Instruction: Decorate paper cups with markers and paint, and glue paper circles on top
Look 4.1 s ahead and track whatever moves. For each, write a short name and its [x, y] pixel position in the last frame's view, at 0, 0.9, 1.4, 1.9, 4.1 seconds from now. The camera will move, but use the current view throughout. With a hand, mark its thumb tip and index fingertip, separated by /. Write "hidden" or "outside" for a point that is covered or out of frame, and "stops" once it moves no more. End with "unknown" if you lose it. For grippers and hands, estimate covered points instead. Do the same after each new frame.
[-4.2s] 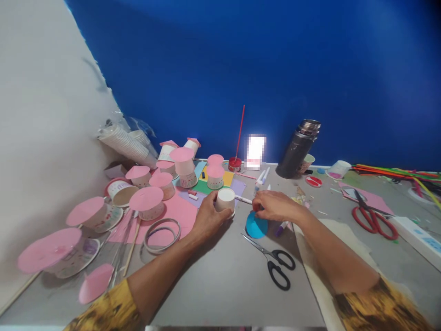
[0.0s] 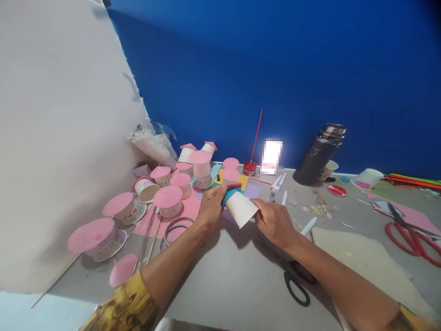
white paper cup (gets blue top): [242, 209] [243, 208] [250, 201] [251, 207] [157, 171]
blue paper circle: [230, 194] [232, 194] [237, 187] [250, 190] [152, 158]
left hand: [229, 182]/[239, 186] [231, 183]/[239, 185] [227, 182]/[233, 176] [256, 212]/[246, 192] [157, 174]/[136, 153]

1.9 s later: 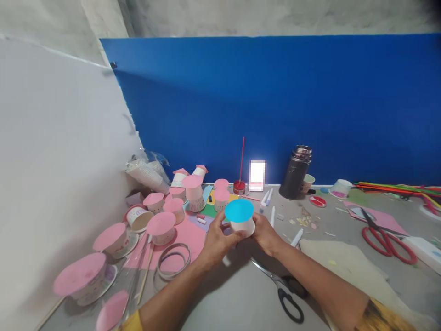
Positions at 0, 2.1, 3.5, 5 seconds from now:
white paper cup (gets blue top): [242, 226] [151, 200] [153, 194] [153, 194]
blue paper circle: [239, 211] [148, 187] [149, 184] [149, 184]
left hand: [246, 231]/[237, 212] [152, 203]/[132, 184] [263, 275]/[257, 289] [254, 268]/[250, 279]

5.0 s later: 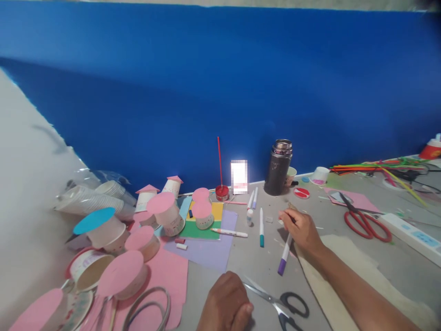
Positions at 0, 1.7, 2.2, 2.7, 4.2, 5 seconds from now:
small glue bottle with white cap: [250, 217] [250, 217] [250, 217] [250, 217] [278, 199] [271, 210]
left hand: [249, 309]/[246, 318] [253, 313]/[245, 326] [254, 311]/[246, 329] [263, 308]/[256, 328] [245, 261]/[247, 271] [243, 263]/[241, 275]

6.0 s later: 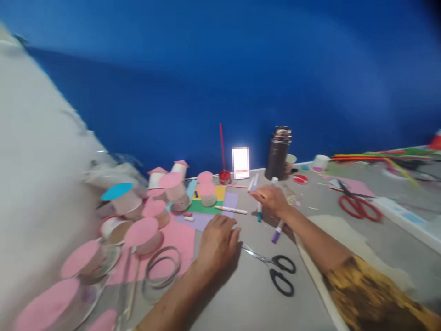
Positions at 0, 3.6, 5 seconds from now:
stack of paper cups in plastic sleeve: [114, 175] [120, 176] [128, 175]
left hand: [236, 230]/[236, 232] [123, 163]/[119, 158] [123, 174]/[119, 170]

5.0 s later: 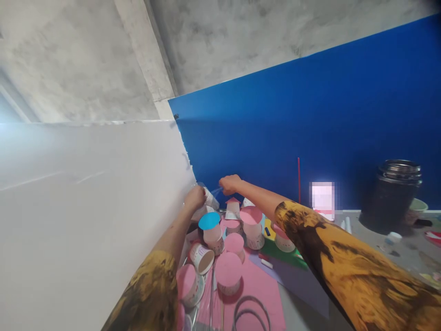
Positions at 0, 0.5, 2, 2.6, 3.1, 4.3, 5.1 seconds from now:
white paper cup (gets blue top): [212, 233] [212, 233] [212, 233] [212, 233] [212, 233] [228, 236] [235, 239]
blue paper circle: [209, 221] [209, 221] [209, 221] [209, 221] [209, 221] [223, 224] [230, 227]
plain white paper cup: hidden hidden hidden [220, 171] [316, 239] [345, 264] [340, 265]
stack of paper cups in plastic sleeve: [209, 198] [212, 201] [214, 200] [207, 204] [208, 207] stops
left hand: [208, 197]/[204, 193] [213, 195]/[210, 190] [216, 196]/[213, 186] [213, 187]/[207, 180] [215, 217]/[214, 199] [234, 240]/[213, 216] [237, 245]/[220, 215]

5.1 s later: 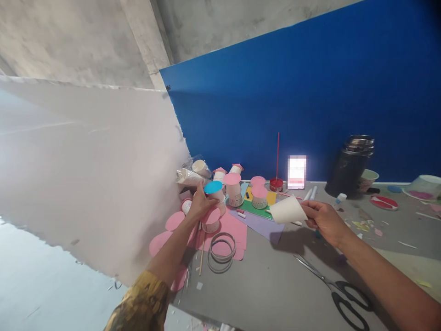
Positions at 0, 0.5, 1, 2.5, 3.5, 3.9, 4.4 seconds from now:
plain white paper cup: [288, 211] [285, 209] [274, 216] [259, 209] [267, 215] stops
white marker with pink band: hidden hidden hidden [294, 191] [303, 218] [301, 222] [301, 222]
left hand: [217, 200]/[206, 179] [215, 202]/[196, 185] [268, 207]/[273, 206] [253, 202]/[261, 202] [262, 206]/[270, 209] stops
right hand: [294, 208]/[298, 213] [295, 205]/[298, 211] [286, 215]/[287, 221] [306, 197]/[301, 193] [294, 215]/[297, 219] [292, 219]/[294, 224] [292, 218]/[294, 223]

